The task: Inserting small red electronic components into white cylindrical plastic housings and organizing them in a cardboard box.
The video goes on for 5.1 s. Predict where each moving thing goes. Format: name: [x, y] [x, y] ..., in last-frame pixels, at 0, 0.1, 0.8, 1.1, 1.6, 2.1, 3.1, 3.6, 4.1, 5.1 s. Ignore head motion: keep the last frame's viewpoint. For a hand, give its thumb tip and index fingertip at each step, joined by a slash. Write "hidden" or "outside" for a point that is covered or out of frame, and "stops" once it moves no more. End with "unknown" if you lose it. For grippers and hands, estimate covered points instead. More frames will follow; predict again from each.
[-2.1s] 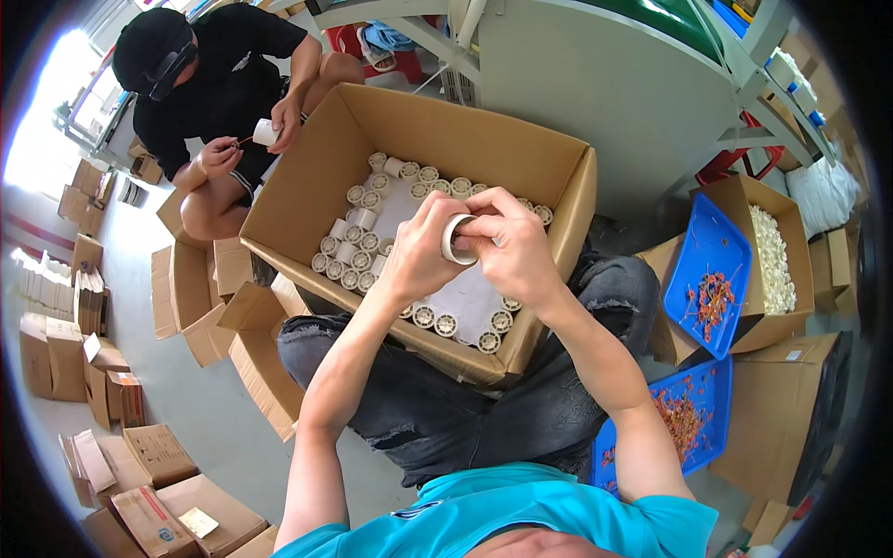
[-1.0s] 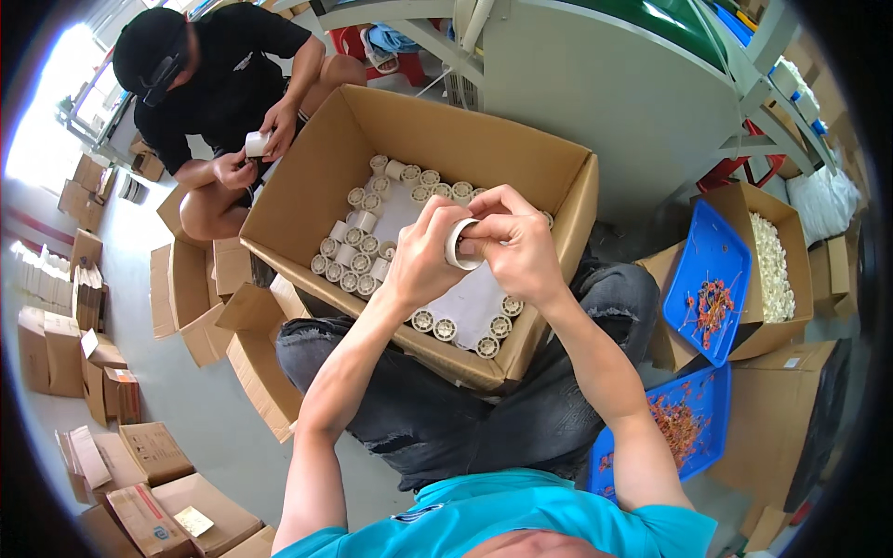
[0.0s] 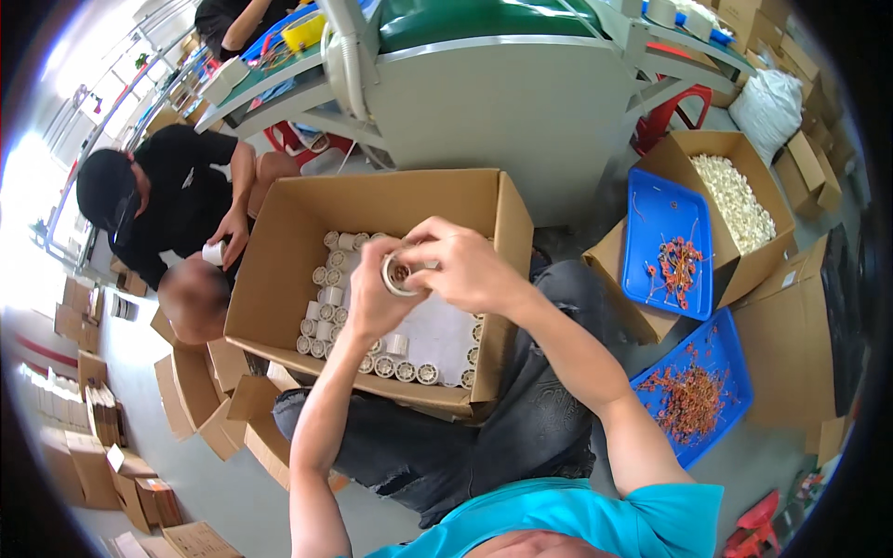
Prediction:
white cylindrical plastic housing: [402, 272] [393, 220] [383, 10] hidden hidden hidden hidden hidden hidden hidden
white cylindrical plastic housing: hidden [437, 239] [437, 239] [437, 239] [437, 239] [432, 243] [364, 247] [371, 292] [346, 280] [360, 286]
small red component with wire: [400, 272] [391, 223] hidden hidden hidden hidden hidden hidden hidden hidden
small red component with wire: hidden hidden hidden hidden [711, 263] [715, 271] [450, 204] [398, 240] [423, 219] [397, 272]
left hand: [429, 277]/[400, 248] [420, 231]/[387, 199] [392, 4]/outside [392, 6]/[373, 12] [446, 37]/[432, 4] [433, 260]/[434, 239] [389, 268]/[387, 238] [396, 310]/[365, 282] [372, 285]/[329, 260] [384, 283]/[346, 262]
right hand: [426, 276]/[408, 258] [484, 248]/[468, 216] [650, 283]/[652, 274] [668, 280]/[672, 272] [709, 257]/[710, 246] [713, 272]/[719, 262] [456, 215]/[447, 192] [404, 244]/[393, 227] [421, 231]/[415, 210] [402, 278]/[389, 262]

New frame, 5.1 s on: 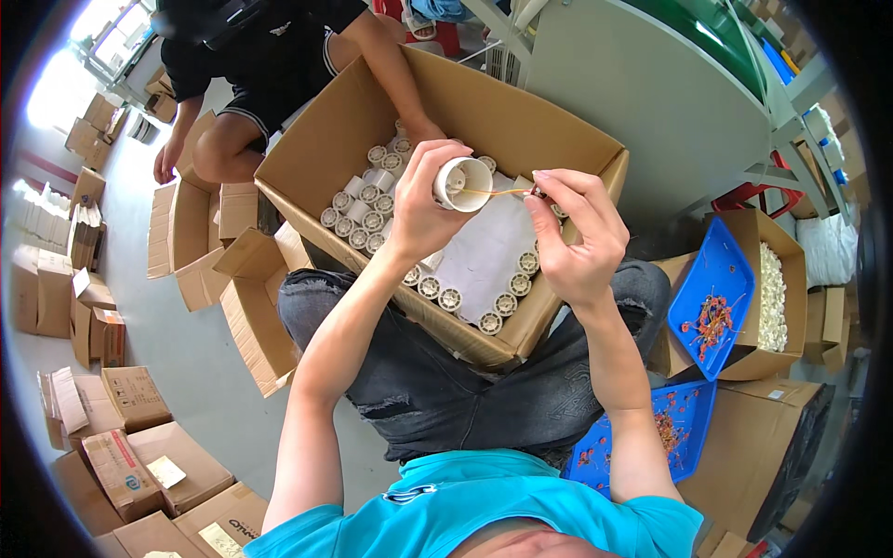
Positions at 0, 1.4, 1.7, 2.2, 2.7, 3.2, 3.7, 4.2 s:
white cylindrical plastic housing: [463, 184] [487, 214] [488, 216] [488, 227] [482, 223] [594, 73] outside hidden
small red component with wire: [536, 191] [489, 211] hidden hidden hidden hidden hidden hidden
left hand: [489, 194]/[469, 152] [501, 232]/[504, 189] [504, 235]/[506, 194] [499, 241]/[503, 199] [495, 240]/[500, 200] [600, 107]/[599, 50] outside [599, 130]/[615, 103]
right hand: [534, 200]/[539, 178] [494, 221]/[491, 203] [495, 220]/[491, 203] [491, 230]/[486, 216] [487, 227]/[482, 215] [673, 230]/[684, 200] [682, 328]/[694, 318] [723, 324]/[730, 317]

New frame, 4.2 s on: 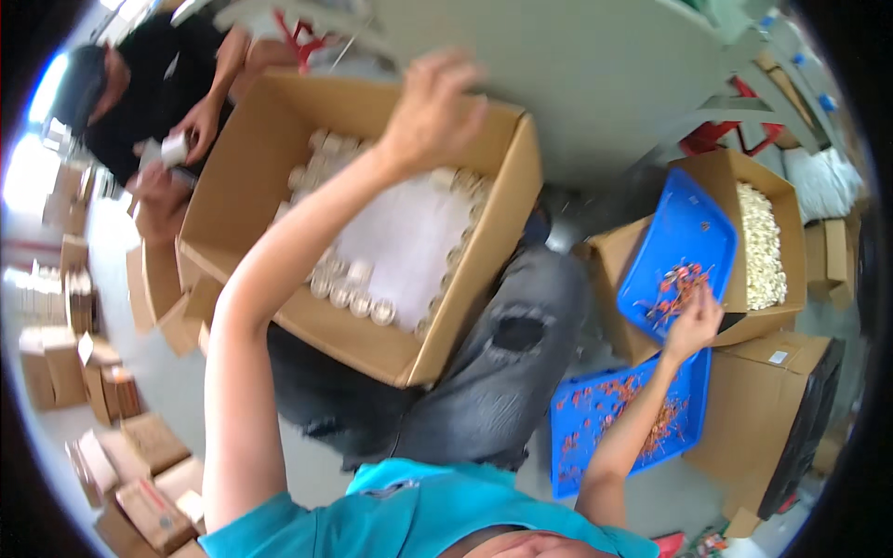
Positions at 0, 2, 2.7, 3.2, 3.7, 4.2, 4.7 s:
white cylindrical plastic housing: hidden [320, 247] [303, 249] [317, 250] [343, 260] [349, 260] [349, 266]
small red component with wire: [696, 287] [368, 206] [343, 240] [337, 238] hidden hidden hidden
left hand: [469, 110]/[470, 74] [340, 272]/[328, 238] [329, 243]/[288, 221] [343, 247]/[306, 223] [365, 267]/[340, 230] [370, 271]/[350, 232] [368, 278]/[348, 239]
right hand: [693, 292]/[701, 282] [368, 217]/[356, 202] [349, 246]/[338, 227] [341, 249]/[330, 231] [342, 270]/[330, 252] [345, 272]/[335, 255] [348, 267]/[338, 257]

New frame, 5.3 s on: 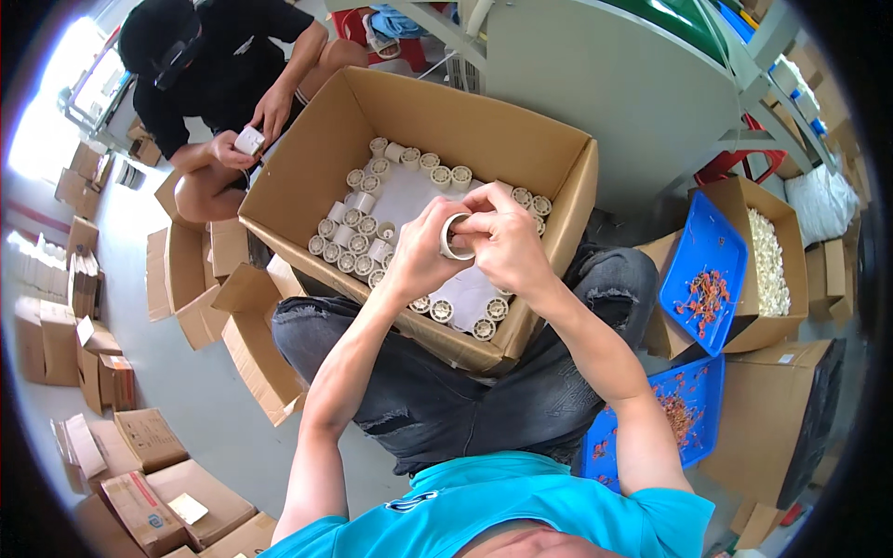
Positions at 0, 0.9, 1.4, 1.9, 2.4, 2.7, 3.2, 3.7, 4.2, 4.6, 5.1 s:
white cylindrical plastic housing: hidden hidden hidden [518, 269] [530, 251] [501, 184] [425, 207] [430, 201] [423, 204] [425, 205] [454, 223]
small red component with wire: hidden hidden hidden [734, 296] [744, 255] [592, 165] [477, 192] [537, 161] [508, 201] [483, 207] [453, 224]
left hand: [476, 251]/[469, 214] outside unknown
right hand: [462, 237]/[452, 227] [692, 319]/[698, 308] [698, 286]/[703, 288] [738, 291]/[741, 286] [747, 265]/[749, 251] [615, 170]/[602, 151] [489, 186]/[474, 175] [540, 167]/[541, 150] [506, 205]/[509, 187] [491, 218]/[484, 196] [460, 232]/[455, 217]

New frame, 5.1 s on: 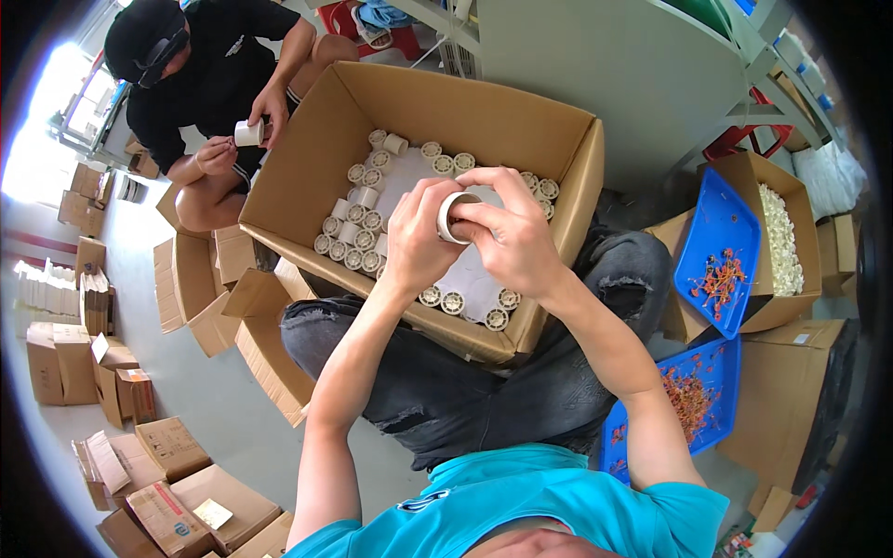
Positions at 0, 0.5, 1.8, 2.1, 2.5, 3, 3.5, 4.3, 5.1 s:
white cylindrical plastic housing: [456, 218] [457, 222] [474, 210] [555, 34] outside hidden hidden hidden hidden
white cylindrical plastic housing: [509, 177] [509, 177] [509, 177] [509, 177] [509, 177] [509, 177] [500, 184] [501, 159] [421, 216]
small red component with wire: hidden hidden hidden hidden hidden hidden [724, 271] [737, 268] [496, 156]
left hand: [465, 222]/[457, 185] [471, 226]/[465, 190] [488, 216]/[481, 173] [576, 60]/[551, 15] outside [578, 40]/[578, 10] [498, 196]/[504, 179] [514, 176]/[494, 150] [449, 244]/[456, 217]
right hand: [463, 228]/[456, 213] [463, 229]/[455, 217] [487, 214]/[477, 199] [679, 217]/[686, 189] [721, 282]/[725, 274] [714, 264]/[719, 265] [721, 271]/[720, 274] [748, 264]/[749, 258] [496, 172]/[487, 151]

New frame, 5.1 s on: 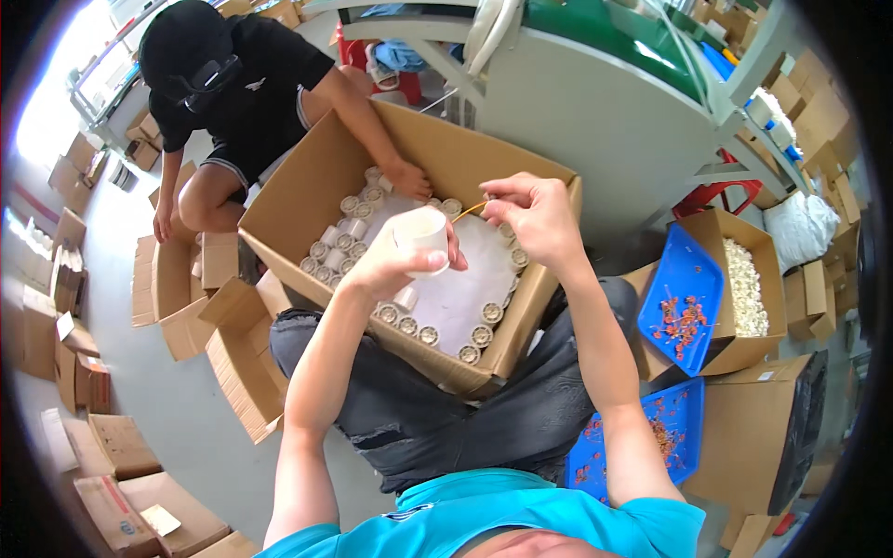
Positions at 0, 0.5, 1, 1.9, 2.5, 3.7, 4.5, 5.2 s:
white cylindrical plastic housing: [421, 240] [418, 222] [442, 231] [453, 248] [448, 249] [537, 18] hidden hidden
small red component with wire: [488, 198] [516, 192] [488, 212] [452, 244] hidden hidden hidden hidden
left hand: [446, 264]/[451, 244] [443, 239]/[417, 196] [459, 247]/[442, 196] [457, 253]/[458, 224] [449, 251]/[453, 225] [547, 46]/[523, 9] [610, 40]/[604, 0] [500, 248]/[504, 225]
right hand: [487, 211]/[481, 193] [506, 205]/[507, 184] [492, 218]/[495, 201] [454, 253]/[450, 239] [449, 253]/[440, 242] [675, 285]/[676, 274] [681, 316]/[682, 299] [722, 310]/[725, 301]

